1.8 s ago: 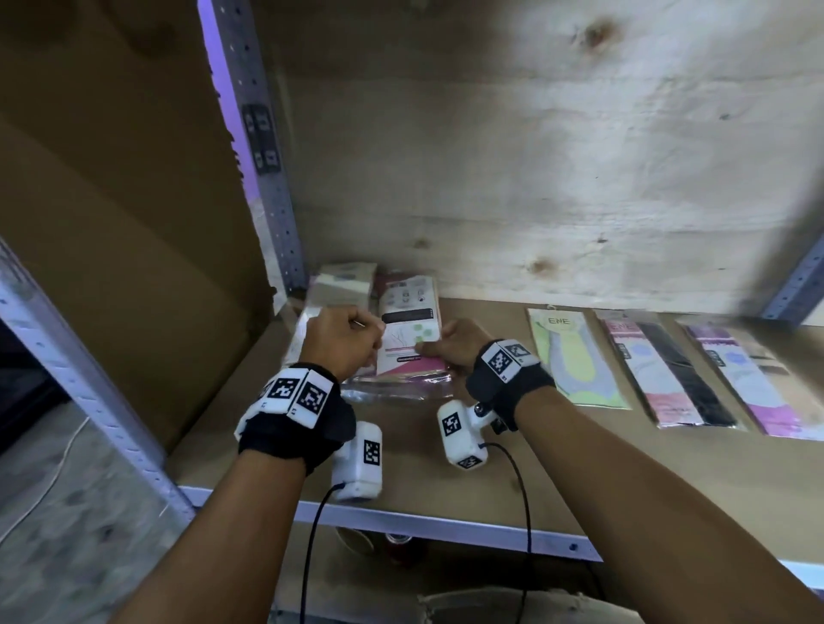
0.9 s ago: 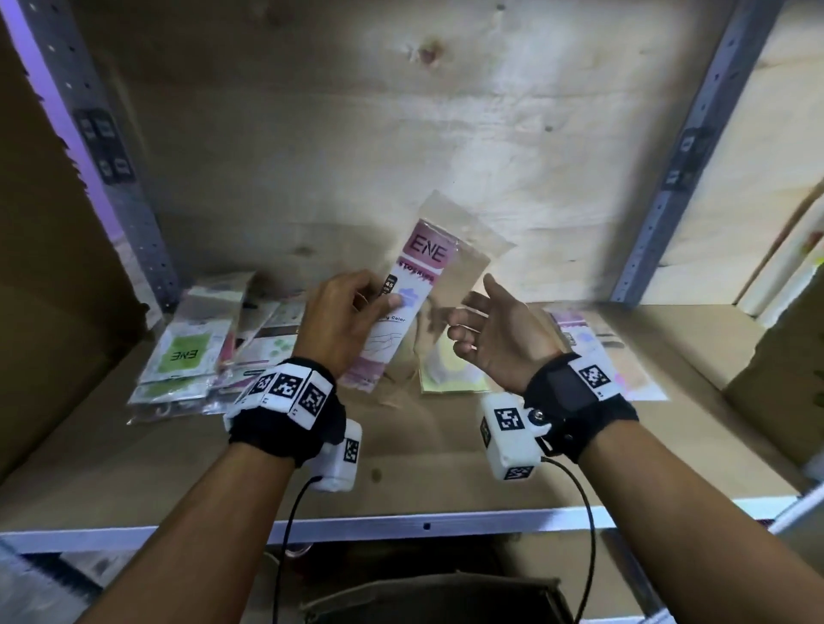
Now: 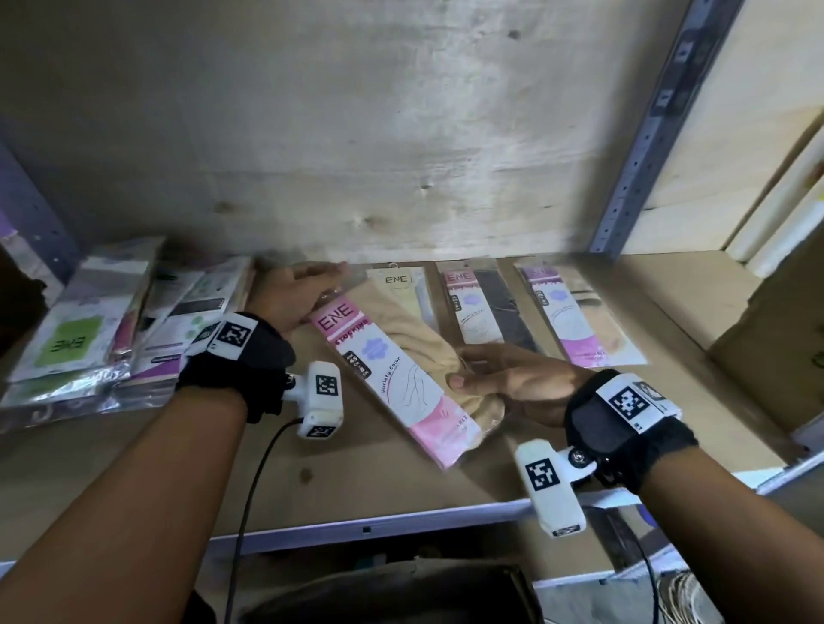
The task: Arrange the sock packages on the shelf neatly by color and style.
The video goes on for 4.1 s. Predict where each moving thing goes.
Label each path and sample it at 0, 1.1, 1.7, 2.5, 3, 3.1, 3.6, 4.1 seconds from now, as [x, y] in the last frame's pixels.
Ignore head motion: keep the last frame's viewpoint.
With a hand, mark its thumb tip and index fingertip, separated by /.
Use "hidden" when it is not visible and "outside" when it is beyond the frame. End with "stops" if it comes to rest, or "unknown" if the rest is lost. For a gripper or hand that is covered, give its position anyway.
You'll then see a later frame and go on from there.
beige sock package with pink label: [406, 369] [422, 332] [331, 287] [320, 278] [335, 282] [339, 283] [374, 284] [396, 293]
left hand: [347, 269]/[344, 270] [378, 302]/[379, 324] [361, 302]/[361, 295] [390, 308]/[394, 301] [385, 315]/[374, 292] [386, 313]/[374, 290] [395, 324]/[391, 297] [399, 344]/[391, 295]
right hand: [453, 382]/[437, 370] [458, 333]/[458, 325] [429, 321]/[418, 324] [417, 320]/[404, 314] [415, 322]/[435, 313] [417, 322]/[432, 316] [424, 331]/[427, 326] [435, 298]/[424, 320]

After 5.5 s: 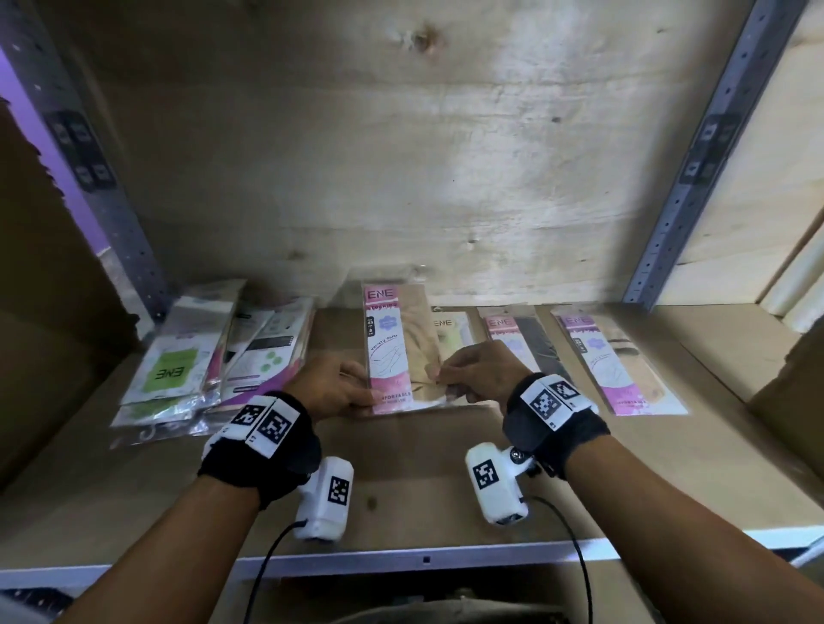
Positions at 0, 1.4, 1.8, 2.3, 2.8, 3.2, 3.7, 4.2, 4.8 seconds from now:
beige sock package with pink label: [402, 345] [358, 361] [370, 351] stops
beige sock package with purple label: [268, 350] [268, 350] [268, 350] [262, 358] [313, 351] [386, 303] [448, 341] [495, 399] [512, 440]
left hand: [377, 403]/[373, 391] [324, 371]/[321, 374] [247, 325]/[249, 335] [220, 338]/[221, 351] [274, 400]/[286, 338] [357, 328]/[349, 337] [421, 295]/[415, 319] [443, 316]/[434, 308] [436, 321]/[428, 348]
right hand: [428, 372]/[441, 383] [374, 366]/[406, 368] [314, 337]/[329, 351] [264, 365]/[305, 343] [325, 332]/[330, 316] [425, 279]/[411, 307] [496, 314]/[488, 341] [517, 398]/[503, 386] [548, 439]/[528, 416]

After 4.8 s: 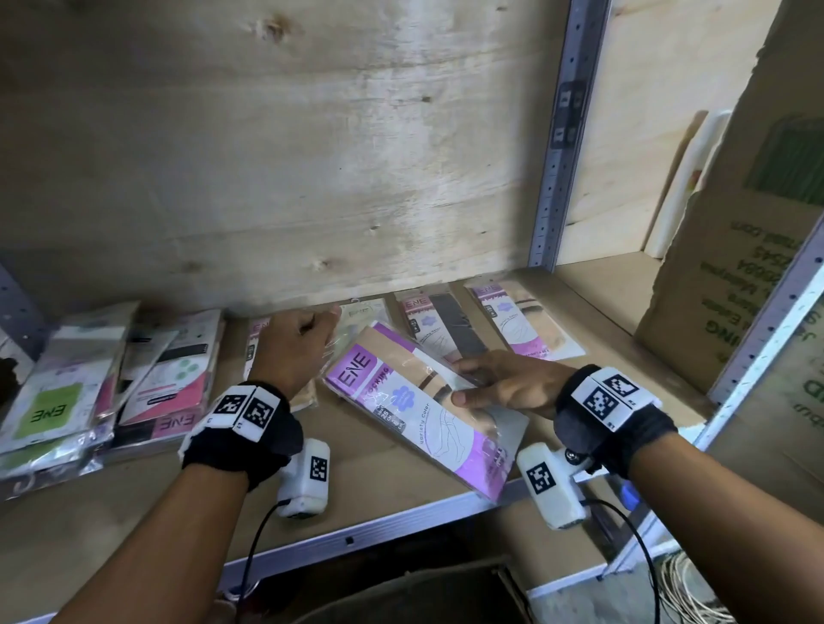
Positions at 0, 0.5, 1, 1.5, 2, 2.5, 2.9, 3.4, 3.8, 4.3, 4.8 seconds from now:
beige sock package with purple label: [425, 408] [408, 406] [407, 409] [404, 372] [434, 331] [503, 299] [526, 312] stops
left hand: [335, 306]/[333, 335] [319, 319]/[300, 352] [311, 323]/[295, 365] [320, 317]/[340, 352] [407, 363]/[400, 350] [489, 330]/[483, 318] [514, 332]/[502, 320] [513, 337]/[501, 330] [447, 301]/[445, 302] [237, 307]/[251, 334] [69, 366]/[76, 365]
right hand: [455, 399]/[438, 382] [438, 395]/[427, 382] [437, 397]/[423, 382] [440, 372]/[430, 366] [452, 338]/[465, 331] [533, 322]/[544, 303] [549, 329]/[557, 322] [546, 337]/[558, 324] [543, 308]/[543, 300] [376, 368]/[373, 366] [186, 383]/[200, 376]

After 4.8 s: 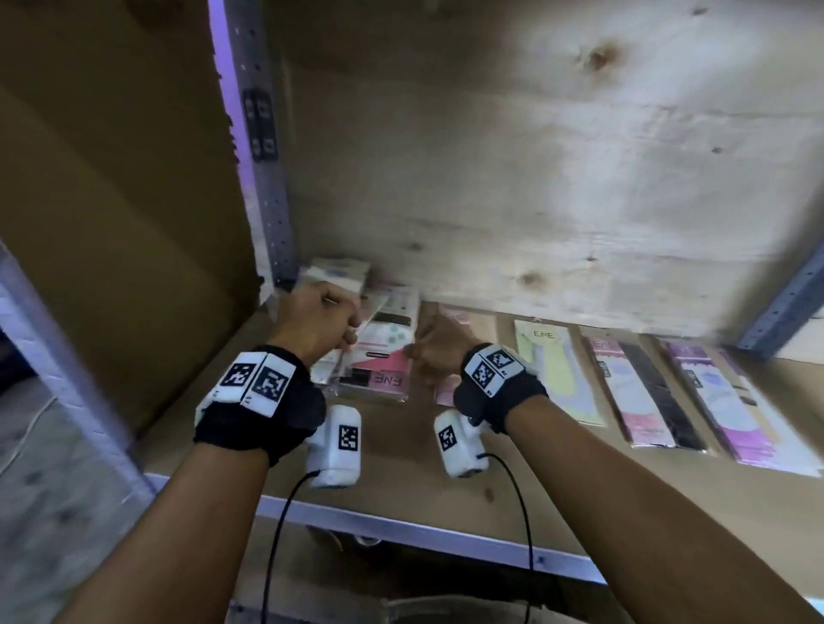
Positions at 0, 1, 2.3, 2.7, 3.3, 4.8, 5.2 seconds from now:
beige sock package with pink label: [384, 332] [453, 318] [579, 390] [579, 434] [589, 455] [497, 333] [472, 354]
left hand: [346, 308]/[356, 311] [423, 364]/[438, 311] [544, 303]/[550, 329] [549, 328]/[532, 330] [523, 331]/[504, 362] [486, 380]/[474, 367] [462, 384]/[446, 370]
right hand: [404, 350]/[415, 348] [502, 322]/[493, 308] [653, 436]/[633, 411] [668, 456]/[638, 428] [677, 470]/[644, 447] [527, 369]/[529, 365] [495, 372]/[508, 364]

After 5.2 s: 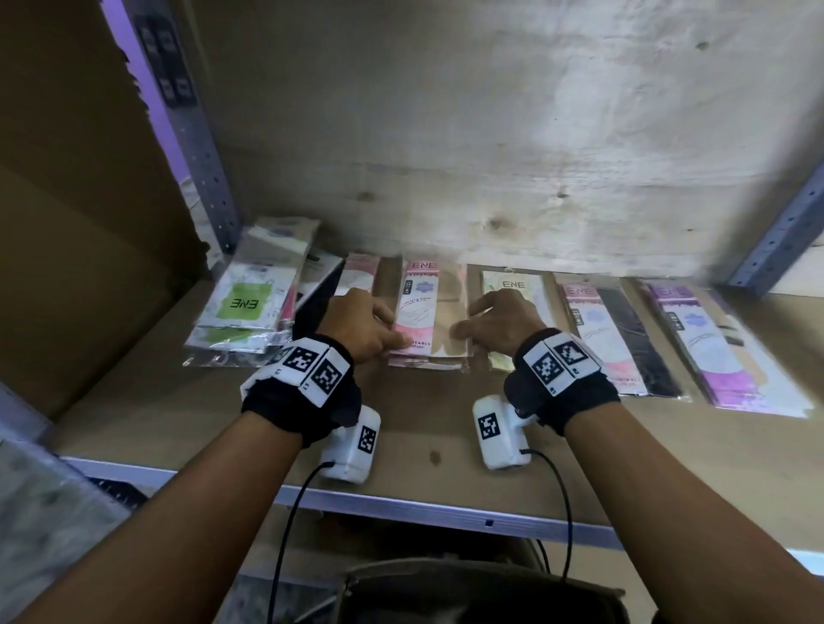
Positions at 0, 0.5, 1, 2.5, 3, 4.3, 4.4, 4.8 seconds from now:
black sock package with pink label: [340, 289] [340, 289] [340, 289] [329, 302] [333, 294] [541, 402] [545, 402] [538, 322]
left hand: [414, 343]/[398, 329] [398, 357]/[392, 338] [395, 334]/[391, 328] [264, 266]/[270, 257] [288, 259]/[293, 254] [523, 291]/[514, 308] [519, 291]/[517, 309] [471, 257]/[473, 267]
right hand: [450, 328]/[467, 319] [450, 335]/[463, 324] [449, 331]/[466, 313] [334, 279]/[354, 262] [354, 276]/[374, 256] [585, 383]/[573, 364] [592, 392]/[580, 375] [660, 372]/[649, 365]

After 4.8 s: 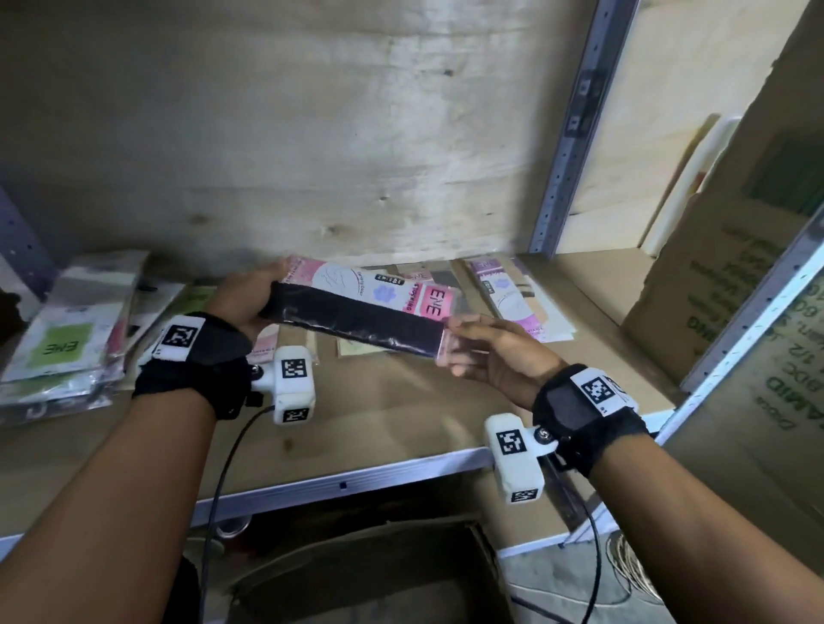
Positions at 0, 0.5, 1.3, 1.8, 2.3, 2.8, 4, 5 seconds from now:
black sock package with pink label: [360, 306] [369, 254] [390, 335] [412, 359] [428, 360] [422, 352] [382, 350] [371, 343]
left hand: [294, 262]/[302, 270] [339, 304]/[343, 294] [329, 270]/[327, 275] [335, 258]/[337, 299] [361, 271]/[358, 307] [351, 261]/[336, 306] [300, 263]/[310, 293] [297, 252]/[281, 299]
right hand: [451, 326]/[444, 323] [402, 282]/[394, 292] [433, 354]/[418, 333] [473, 373]/[452, 344] [493, 374]/[468, 346] [486, 361]/[475, 357] [447, 353]/[436, 348] [439, 351]/[439, 352]

